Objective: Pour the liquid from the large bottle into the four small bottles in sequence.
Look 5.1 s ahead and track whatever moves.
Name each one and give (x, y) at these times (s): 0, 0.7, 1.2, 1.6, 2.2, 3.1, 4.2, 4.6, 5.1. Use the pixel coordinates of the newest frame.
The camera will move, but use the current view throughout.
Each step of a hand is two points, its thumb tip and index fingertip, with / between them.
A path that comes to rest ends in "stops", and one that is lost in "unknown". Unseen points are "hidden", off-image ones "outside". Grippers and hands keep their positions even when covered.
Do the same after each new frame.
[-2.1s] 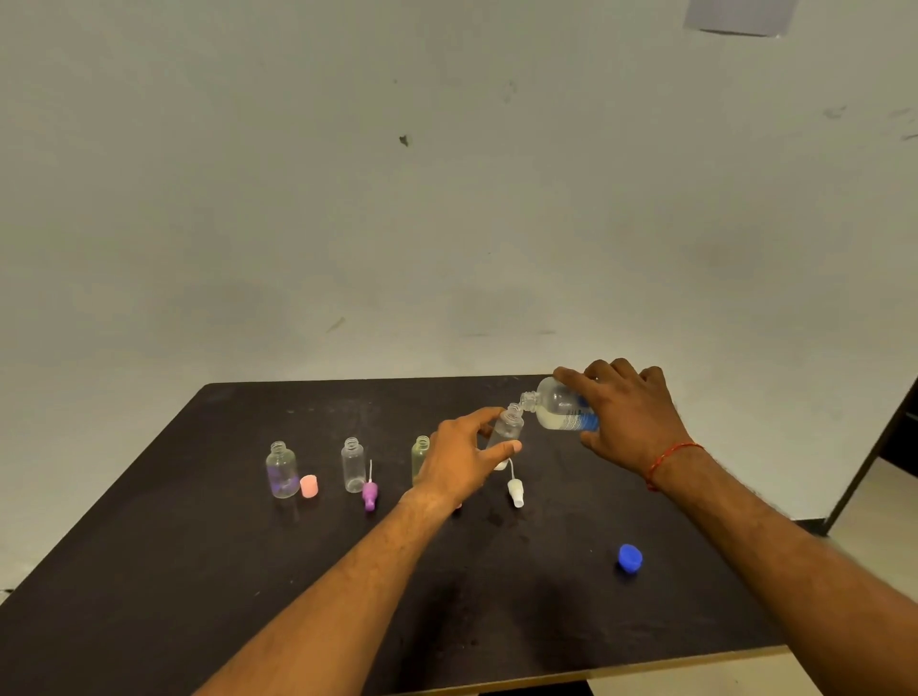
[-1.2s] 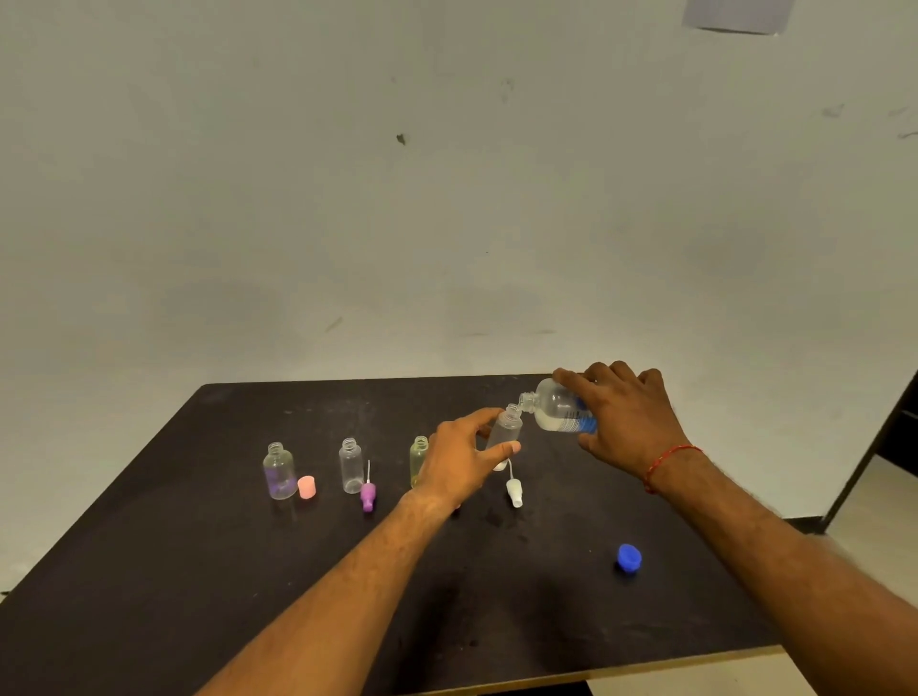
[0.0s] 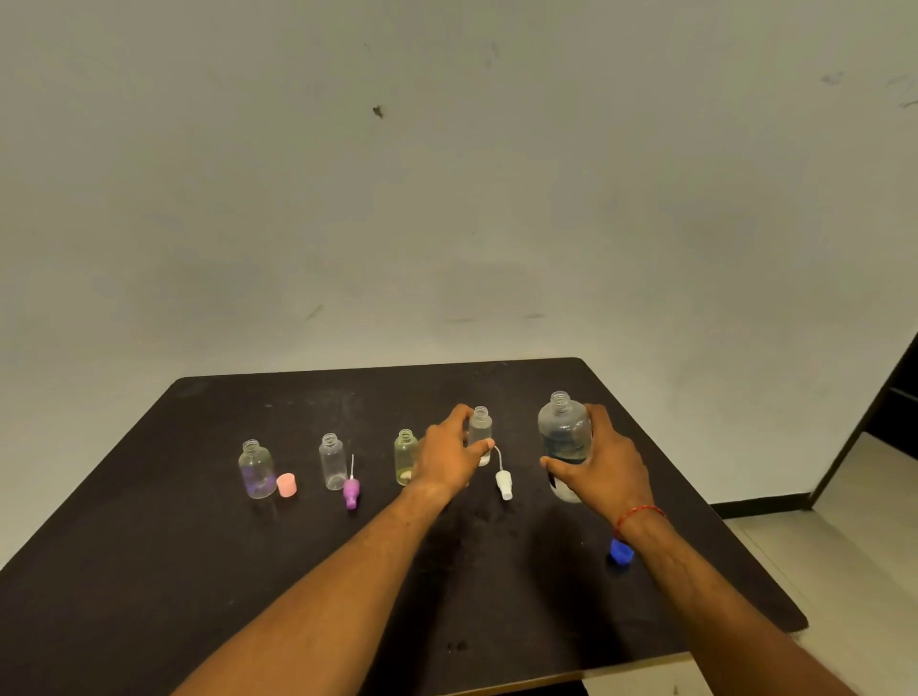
large clear bottle with blue label: (567, 446) (579, 460) (578, 465) (561, 457) (533, 449) (501, 409) (503, 391) stops
small clear bottle: (479, 435) (482, 449) stops
small yellow-tinted bottle: (406, 456) (406, 456) (406, 456) (406, 456) (408, 439) (432, 421) stops
left hand: (491, 439)/(480, 422) (493, 455)/(483, 440) (497, 450)/(475, 422) (421, 438)/(392, 428) (423, 439)/(412, 432) (446, 429)/(439, 401) (442, 428)/(432, 396) stops
right hand: (539, 462)/(572, 413) (547, 475)/(588, 432) (547, 480)/(587, 438) (532, 475)/(571, 429) (507, 469)/(538, 412) (492, 431)/(496, 367) (503, 410)/(481, 350) stops

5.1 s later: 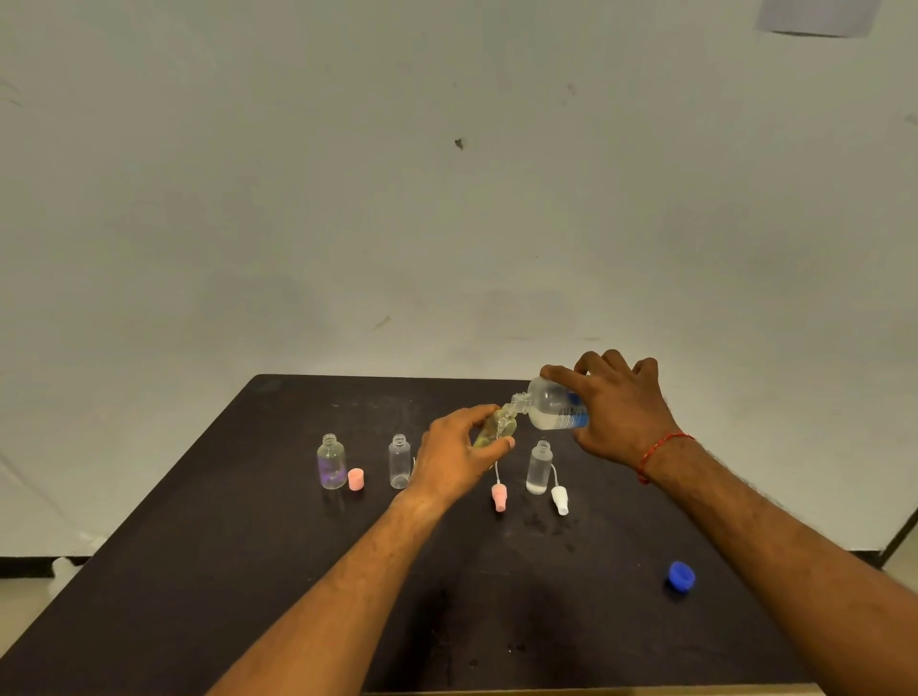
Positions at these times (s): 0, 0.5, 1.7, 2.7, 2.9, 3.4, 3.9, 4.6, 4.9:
large clear bottle with blue label: (568, 403) (568, 403) (568, 406) (586, 449) (593, 463) (601, 469) (583, 468) (541, 467) (528, 463)
small yellow-tinted bottle: (495, 429) (495, 429) (495, 432) (476, 454) (469, 463) stops
left hand: (510, 436)/(500, 405) (511, 436)/(498, 405) (512, 441)/(503, 413) (490, 454)/(477, 435) (483, 462)/(470, 447) (481, 470)/(466, 449) (450, 457)/(440, 452) (404, 460)/(391, 447) (405, 448)/(391, 437)
right hand: (571, 420)/(547, 362) (572, 420)/(546, 363) (573, 423)/(545, 366) (568, 465)/(589, 417) (572, 478)/(598, 428) (576, 483)/(607, 432) (558, 482)/(587, 430) (516, 482)/(545, 426) (504, 482)/(530, 424)

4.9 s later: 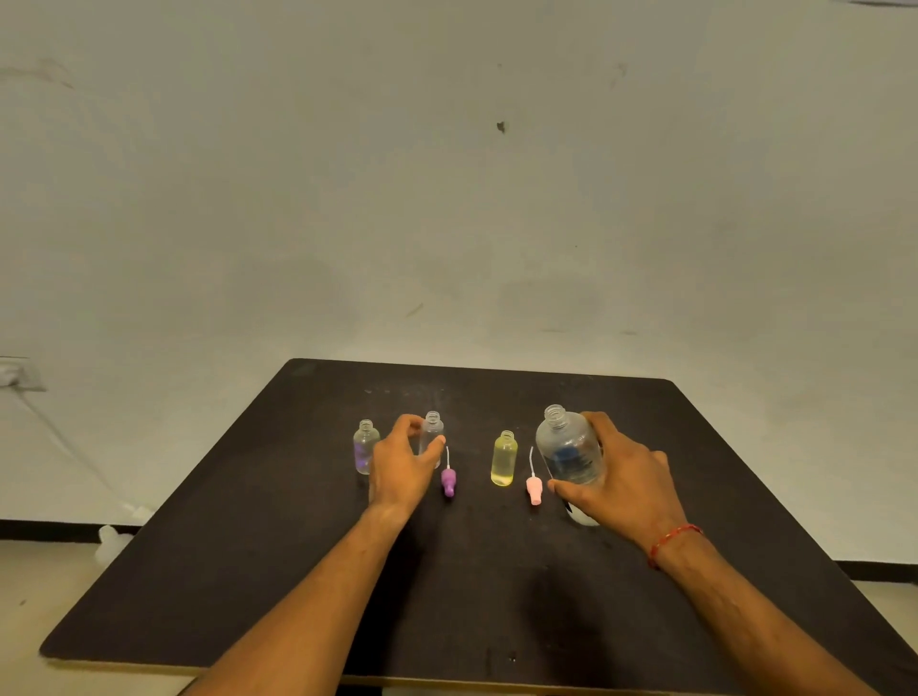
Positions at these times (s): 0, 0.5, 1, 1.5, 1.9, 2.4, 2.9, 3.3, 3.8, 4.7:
large clear bottle with blue label: (571, 458) (544, 422) (540, 416) (545, 404) (545, 403) (545, 399) stops
small clear bottle: (432, 436) (467, 426) stops
left hand: (441, 437)/(427, 425) (478, 434)/(474, 405) stops
right hand: (546, 476)/(573, 418) (529, 445)/(538, 380) (528, 437)/(529, 368) (543, 422)/(524, 356) (546, 422)/(521, 355) (547, 418)/(520, 352) (549, 413)/(518, 350) stops

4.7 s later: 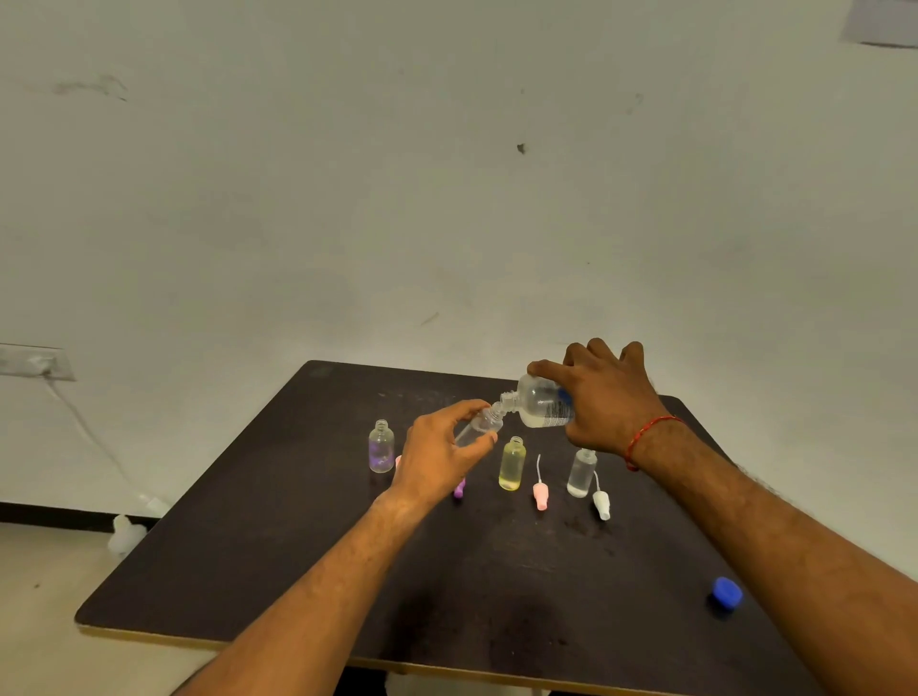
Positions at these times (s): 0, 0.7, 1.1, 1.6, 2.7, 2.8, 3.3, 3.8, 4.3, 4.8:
large clear bottle with blue label: (556, 400) (557, 401) (554, 410) (563, 449) (536, 452) (531, 453) (512, 446) (461, 410) (465, 408) (483, 401)
small clear bottle: (479, 426) (479, 427) (481, 428) (445, 445) (434, 457) stops
small bottle with purple label: (380, 448) (380, 448) (380, 448) (380, 448) (380, 448) (380, 448) (367, 427) (378, 422) (377, 425) (400, 427)
left hand: (493, 432)/(491, 405) (493, 433)/(491, 407) (492, 433)/(487, 405) (454, 444)/(443, 424) (386, 444)/(354, 425) (390, 445)/(355, 420) (386, 432)/(365, 421) (399, 434)/(395, 399) (399, 436)/(396, 401) (420, 438)/(411, 401)
right hand: (562, 417)/(530, 358) (562, 419)/(531, 361) (554, 430)/(537, 368) (539, 462)/(568, 412) (508, 466)/(541, 417) (503, 465)/(536, 416) (486, 462)/(513, 405) (451, 435)/(456, 369) (459, 427)/(449, 362) (484, 419)/(459, 358)

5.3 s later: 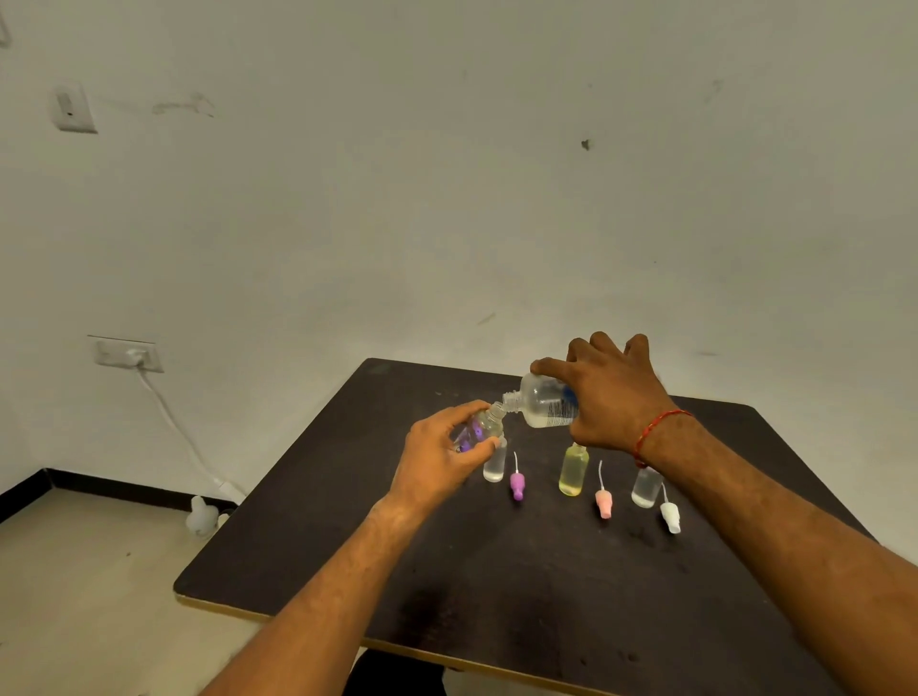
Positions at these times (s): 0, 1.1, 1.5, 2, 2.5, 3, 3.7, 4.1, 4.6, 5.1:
large clear bottle with blue label: (559, 399) (557, 392) (556, 391) (555, 389) (555, 387) (558, 406) (594, 457) (613, 470) (631, 474) (706, 507)
small bottle with purple label: (479, 428) (480, 427) (480, 428) (479, 429) (482, 429) (483, 429) (435, 437) (427, 446) stops
left hand: (494, 440)/(485, 402) (495, 437)/(485, 400) (495, 438)/(484, 400) (496, 437)/(483, 399) (498, 436)/(485, 398) (500, 437)/(488, 400) (443, 440)/(433, 418) (433, 448)/(427, 427) (427, 447)/(407, 420) (503, 461)/(500, 448)
right hand: (562, 419)/(531, 356) (561, 412)/(527, 353) (560, 411)/(525, 352) (560, 409)/(521, 352) (563, 407)/(524, 352) (561, 430)/(539, 364) (565, 470)/(597, 415) (580, 483)/(616, 431) (599, 486)/(638, 437) (672, 520)/(713, 475)

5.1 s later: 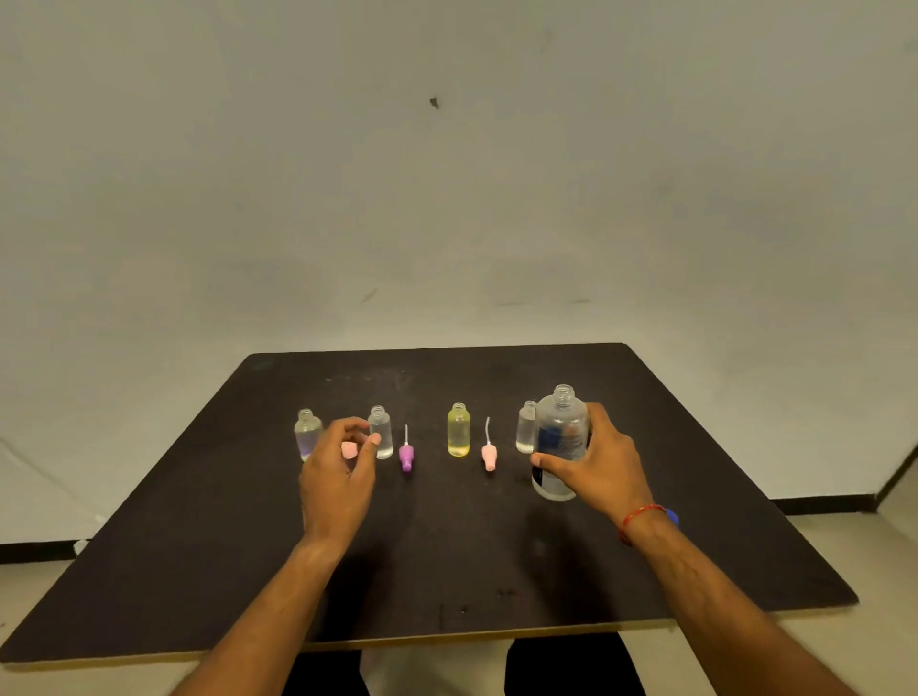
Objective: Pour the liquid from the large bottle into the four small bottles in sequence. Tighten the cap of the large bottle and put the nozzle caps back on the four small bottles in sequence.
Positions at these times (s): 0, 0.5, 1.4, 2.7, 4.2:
large clear bottle with blue label: (559, 443) (624, 451) (636, 458) stops
blue screw cap: (671, 517) (671, 517) (671, 517) (649, 405) (648, 407)
left hand: (373, 438)/(368, 426) (488, 458)/(485, 447) (616, 475)/(587, 433) (651, 490)/(619, 437) (651, 491)/(621, 442)
right hand: (532, 462)/(567, 413) (594, 466)/(631, 424) (643, 517)/(673, 484) (629, 414)/(641, 398) (640, 417)/(649, 376)

